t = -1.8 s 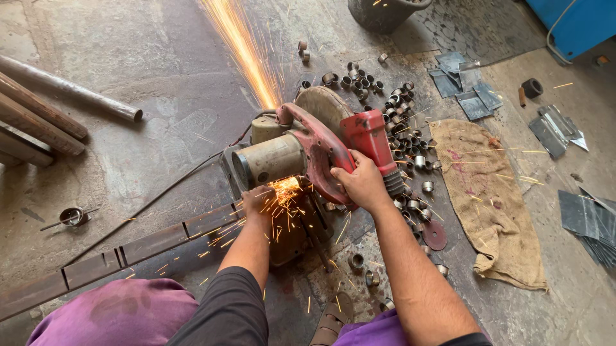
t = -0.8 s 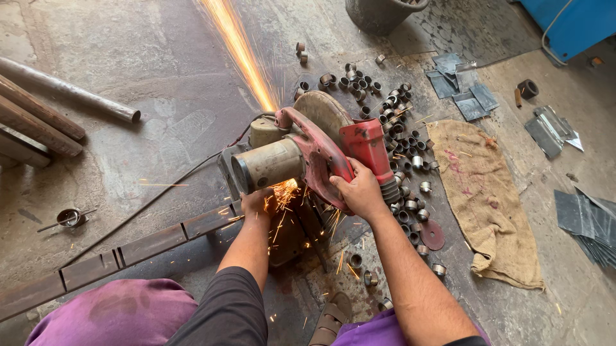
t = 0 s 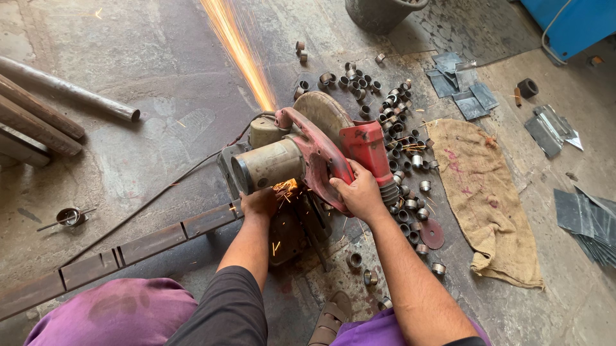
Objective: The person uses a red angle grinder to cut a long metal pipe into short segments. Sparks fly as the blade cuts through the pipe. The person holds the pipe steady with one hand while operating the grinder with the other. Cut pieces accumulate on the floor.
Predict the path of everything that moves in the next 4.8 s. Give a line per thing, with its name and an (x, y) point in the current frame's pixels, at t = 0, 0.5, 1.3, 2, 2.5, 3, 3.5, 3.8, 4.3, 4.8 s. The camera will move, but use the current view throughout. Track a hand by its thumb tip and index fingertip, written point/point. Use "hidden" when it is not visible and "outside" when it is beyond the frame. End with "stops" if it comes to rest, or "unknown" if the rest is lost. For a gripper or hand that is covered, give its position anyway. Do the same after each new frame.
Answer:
red chop saw: (316, 152) (315, 152) (316, 154) (309, 129) (306, 135) (308, 134) (307, 136) (310, 140) (308, 137) (305, 137)
red-handled pliers: hidden hidden hidden (278, 192) (297, 227) (260, 202) (307, 238) (252, 204) (300, 226) (276, 204)
short metal pipe stub: hidden hidden hidden (297, 182) (324, 234) (287, 191) (333, 240) (277, 185) (326, 219) (300, 191)
left hand: (273, 197)/(267, 195) (274, 192)/(267, 184) (279, 195)/(270, 183) (279, 198)/(265, 202) (276, 230)/(280, 226) (259, 209)/(245, 212) (289, 243)/(289, 239) (253, 211)/(245, 212) (296, 234)/(290, 230) (277, 208)/(263, 211)
right hand: (332, 181)/(336, 165) (332, 180)/(336, 165) (333, 184)/(339, 167) (318, 122)/(319, 117) (316, 127)/(316, 124) (317, 126)/(317, 123) (315, 127)/(315, 125) stops

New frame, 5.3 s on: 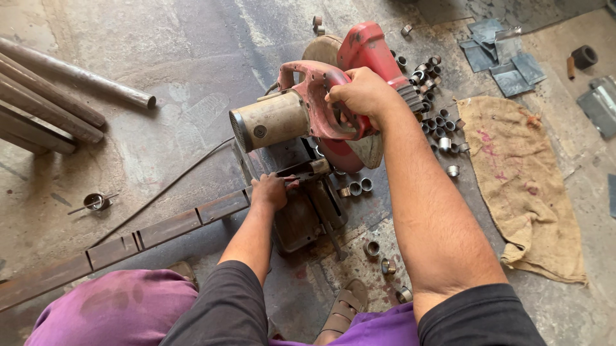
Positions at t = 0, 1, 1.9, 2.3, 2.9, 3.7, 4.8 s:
red chop saw: (320, 103) (319, 110) (320, 116) (322, 119) (321, 100) (318, 113) (318, 107)
left hand: (286, 188)/(280, 186) (293, 184)/(287, 183) (294, 182)/(288, 184) (299, 181)/(288, 185) stops
right hand: (330, 99)/(329, 96) (334, 106)/(334, 105) (336, 116)/(336, 115) (338, 120)/(339, 117) (334, 91)/(334, 89) (336, 114)/(336, 111) (334, 105)/(333, 101)

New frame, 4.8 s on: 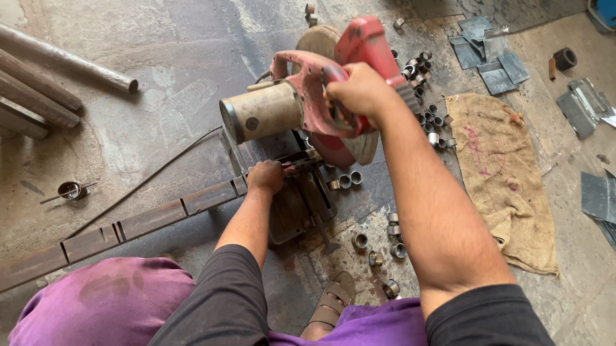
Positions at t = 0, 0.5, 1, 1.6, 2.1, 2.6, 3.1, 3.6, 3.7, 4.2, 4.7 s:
red chop saw: (313, 97) (315, 90) (317, 105) (318, 108) (319, 109) (320, 110) (321, 110) (321, 113) (322, 114) stops
right hand: (330, 95)/(329, 91) (330, 83)/(328, 81) (335, 110)/(333, 103) (334, 111)/(334, 104) (335, 113)/(334, 104) (336, 115)/(336, 106) (337, 117)/(336, 107) (338, 120)/(337, 108) (338, 121)/(339, 109) (339, 125)/(341, 113) (340, 129)/(341, 118)

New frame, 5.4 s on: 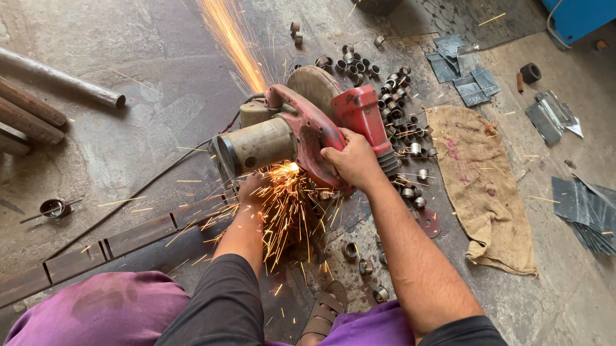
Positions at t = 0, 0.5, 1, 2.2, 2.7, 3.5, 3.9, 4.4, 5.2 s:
red chop saw: (306, 136) (309, 139) (309, 141) (309, 143) (309, 144) (312, 149) (300, 120) (292, 118) (292, 116)
red-handled pliers: hidden hidden hidden hidden hidden hidden (278, 184) (298, 225) (280, 194)
short metal pipe stub: hidden hidden hidden hidden hidden hidden (299, 170) (318, 220) (298, 187)
left hand: (272, 184)/(270, 182) (277, 177)/(275, 174) (279, 174)/(277, 171) (270, 179)/(269, 174) (272, 182)/(271, 175) (281, 179)/(270, 166) (273, 185)/(264, 185) (288, 219)/(291, 217) (264, 195)/(258, 189)
right hand: (324, 152)/(325, 143) (325, 156)/(326, 145) (325, 161)/(327, 151) (324, 166)/(328, 151) (325, 167)/(328, 152) (325, 180)/(330, 163) (316, 122)/(315, 115) (303, 108)/(303, 104) (298, 104)/(299, 101)

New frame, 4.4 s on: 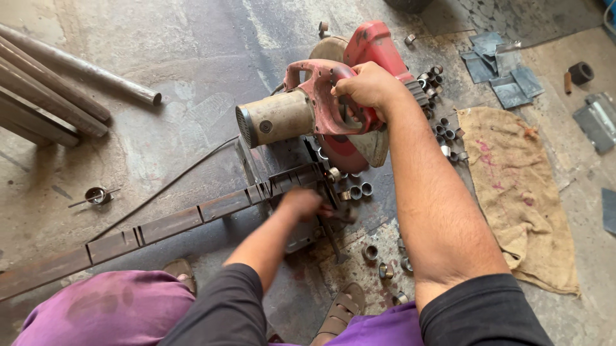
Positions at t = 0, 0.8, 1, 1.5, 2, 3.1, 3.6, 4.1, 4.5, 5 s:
red chop saw: (325, 103) (325, 100) (325, 99) (326, 103) (325, 104) (336, 100) (324, 94) (340, 102) (360, 109) (376, 124)
red-handled pliers: (328, 211) (310, 181) (338, 219) (342, 214) (346, 208) (246, 257) stops
short metal pipe stub: (348, 214) (330, 182) (350, 201) hidden hidden hidden hidden hidden hidden hidden
left hand: (319, 212)/(322, 211) (297, 188)/(290, 182) (339, 224)/(323, 216) (345, 233)/(338, 226) (339, 215)/(331, 210) (236, 207)/(236, 197) (90, 139)/(87, 130) (39, 70)/(7, 71) outside (0, 14)/outside
right hand: (336, 92)/(336, 89) (331, 88)/(332, 86) (331, 89)/(331, 86) (335, 93)/(334, 91) (335, 95)/(335, 91) (346, 83)/(348, 84) (331, 84)/(343, 85) (357, 96)/(360, 102) (386, 111)/(390, 113) (406, 137)/(407, 126)

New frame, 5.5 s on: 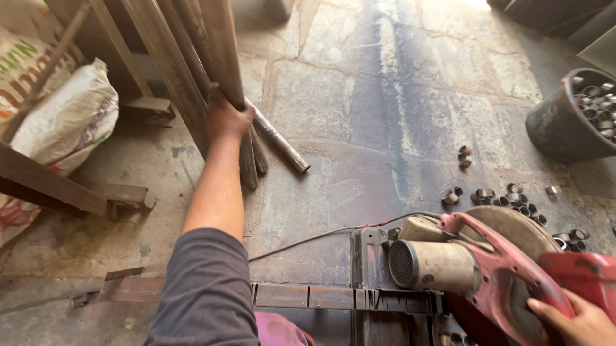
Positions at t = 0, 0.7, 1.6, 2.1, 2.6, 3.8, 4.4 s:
red chop saw: (496, 274) (462, 211) (486, 234) (495, 244) (492, 244) (488, 252) (496, 259)
long steel pipe: (221, 58) (312, 179) (270, 287) (287, 297) (291, 302) (283, 296) (288, 294)
left hand: (249, 106)/(218, 86) (274, 203)/(264, 151) (260, 268)/(263, 263) (265, 284)/(278, 266) (321, 284)/(319, 265) (324, 282)/(320, 265) (325, 281)/(321, 264)
right hand: (528, 303)/(534, 296) (472, 199)/(472, 203) (513, 199)/(502, 221) (521, 216)/(508, 230) (511, 233)/(507, 236) (504, 257)/(505, 255) (509, 262)/(515, 240)

